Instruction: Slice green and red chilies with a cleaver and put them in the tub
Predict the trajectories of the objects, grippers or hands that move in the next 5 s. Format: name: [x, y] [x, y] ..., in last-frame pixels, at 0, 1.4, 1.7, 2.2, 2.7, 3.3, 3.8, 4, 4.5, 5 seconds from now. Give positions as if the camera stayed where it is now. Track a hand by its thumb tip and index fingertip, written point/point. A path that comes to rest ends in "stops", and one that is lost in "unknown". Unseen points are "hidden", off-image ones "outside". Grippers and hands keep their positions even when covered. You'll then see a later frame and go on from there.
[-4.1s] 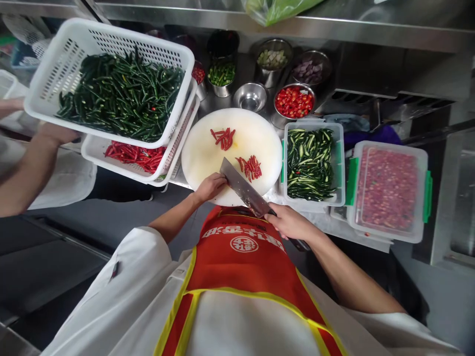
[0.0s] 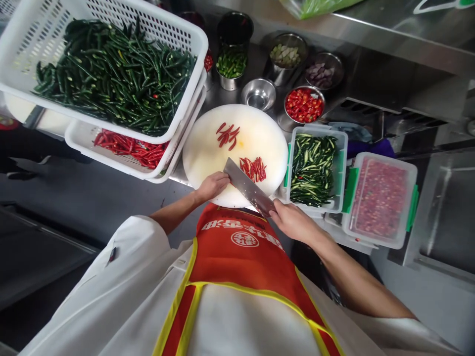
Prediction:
steel cleaver: [249, 189] [247, 181] [247, 183] [242, 175] [250, 198] [248, 181] [234, 177] [243, 169] [250, 192] [248, 186]
red chili: hidden hidden hidden hidden [229, 142] [233, 184] [232, 185] [232, 185] hidden hidden
left hand: [228, 184]/[230, 185] [230, 181]/[233, 180] [230, 180]/[233, 180] [230, 178]/[231, 179] [227, 151]/[229, 153] [231, 186]/[234, 187] [232, 187]/[232, 188] [231, 181]/[232, 183] [226, 146]/[228, 149] [230, 182]/[232, 184]
right hand: [271, 211]/[272, 212] [267, 205]/[267, 206] [271, 208]/[271, 208] [260, 196]/[261, 197] [270, 221]/[270, 221] [268, 207]/[268, 206] [257, 200]/[258, 200] [259, 193]/[260, 193] [273, 215]/[272, 218] [270, 209]/[270, 210]

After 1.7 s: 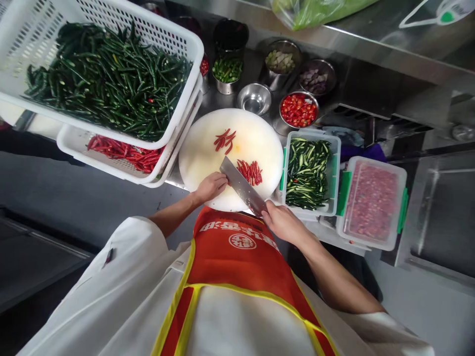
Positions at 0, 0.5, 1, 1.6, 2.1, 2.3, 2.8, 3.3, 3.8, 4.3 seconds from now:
steel cleaver: [243, 188] [239, 179] [246, 202] [245, 185] [231, 181] [240, 174] [247, 196] [245, 191] [236, 178] [257, 183]
red chili: hidden hidden [226, 146] [230, 188] [229, 189] [228, 190] hidden hidden hidden hidden
left hand: [227, 184]/[230, 184] [227, 182]/[228, 183] [224, 155]/[226, 157] [228, 190]/[231, 191] [229, 191]/[229, 192] [228, 185]/[228, 188] [223, 150]/[225, 153] [227, 187]/[229, 188] [228, 187]/[229, 188] [221, 166]/[221, 168]
right hand: [267, 213]/[268, 213] [257, 201]/[258, 201] [266, 225]/[267, 225] [264, 211]/[264, 210] [254, 205]/[254, 204] [256, 198]/[256, 197] [269, 219]/[269, 222] [266, 214]/[266, 214] [252, 202]/[253, 200] [274, 210]/[272, 210]

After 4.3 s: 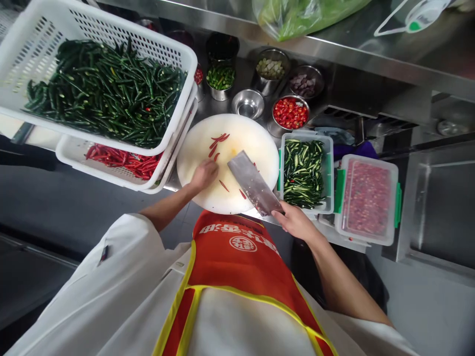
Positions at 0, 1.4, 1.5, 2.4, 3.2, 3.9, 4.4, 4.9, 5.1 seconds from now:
steel cleaver: [254, 185] [236, 182] [238, 184] [249, 189] [244, 195] [236, 182] [235, 172] [237, 199] [246, 182]
red chili: [213, 150] [213, 150] [213, 150] [217, 163] [223, 187] [229, 188] [229, 190] hidden hidden
red chili: hidden hidden hidden [214, 144] [214, 144] [214, 144] [214, 144] [213, 147] [201, 155]
left hand: [219, 169]/[219, 172] [223, 185]/[225, 185] [223, 185]/[226, 186] [213, 162]/[215, 164] [223, 189]/[226, 189] [226, 189]/[227, 188] [227, 183]/[228, 184] [211, 148]/[211, 151] [200, 155]/[200, 157]
right hand: [272, 211]/[270, 211] [255, 205]/[257, 205] [258, 207]/[259, 207] [267, 214]/[266, 215] [268, 217]/[268, 217] [254, 205]/[256, 206] [252, 195]/[253, 195] [263, 217]/[263, 217] [265, 205]/[267, 206]

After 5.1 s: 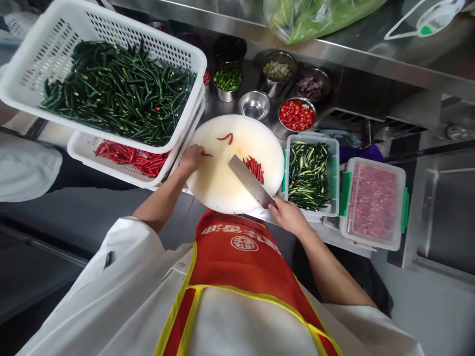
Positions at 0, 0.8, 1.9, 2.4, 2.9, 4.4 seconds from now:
steel cleaver: [251, 182] [237, 182] [241, 188] [245, 180] [245, 185] [241, 199]
red chili: [206, 154] [222, 178] hidden hidden hidden hidden
red chili: [223, 137] [223, 137] [222, 144] [220, 180] [228, 189] hidden
left hand: [205, 155]/[206, 157] [221, 177]/[223, 178] [215, 144]/[217, 148] [215, 177]/[218, 179] [229, 193]/[229, 194] [220, 142]/[220, 145]
right hand: [270, 206]/[271, 207] [260, 206]/[260, 206] [259, 210]/[259, 212] [258, 201]/[261, 202] [260, 207]/[257, 205] [264, 221]/[262, 222]

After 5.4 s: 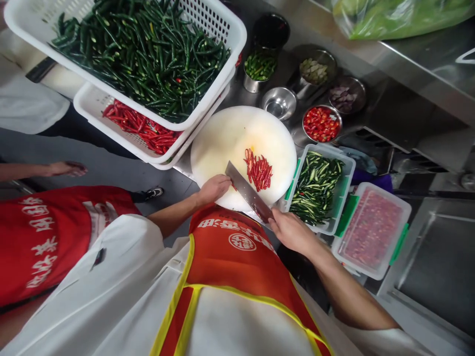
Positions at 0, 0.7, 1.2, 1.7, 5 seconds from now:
steel cleaver: [249, 193] [282, 180] [267, 189] [294, 198] [255, 162]
pile of sliced red chilies: [258, 171] [258, 171] [267, 169] [306, 173] [316, 175]
left hand: [230, 187]/[232, 187] [235, 178]/[236, 180] [272, 179]/[268, 162] [307, 173]/[310, 162] [166, 136]/[164, 131]
right hand: [271, 219]/[271, 221] [279, 207]/[279, 212] [264, 214]/[267, 216] [286, 216]/[286, 217] [259, 188]/[259, 189]

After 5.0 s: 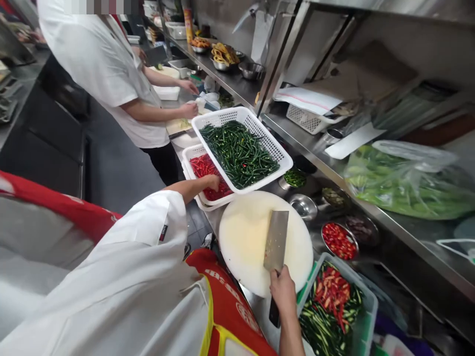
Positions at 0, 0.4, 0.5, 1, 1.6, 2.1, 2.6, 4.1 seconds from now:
steel cleaver: [276, 242] [279, 243] [278, 243] [278, 243] [283, 250] [285, 260] [282, 281] [269, 274]
handful of whole red chilies: hidden [212, 183] [215, 186] [224, 191] [260, 227] stops
left hand: [218, 188]/[219, 184] [207, 182]/[215, 179] [208, 186]/[217, 184] [221, 196]/[222, 191] [257, 228]/[261, 218] [235, 223]/[241, 220] [234, 232]/[238, 230] [250, 250]/[251, 251]
right hand: [274, 270]/[273, 272] [274, 270]/[273, 271] [274, 270]/[273, 272] [275, 270]/[274, 270] [276, 275]/[277, 278] [279, 290]/[278, 292] [278, 309]/[277, 315] [278, 319]/[274, 313]

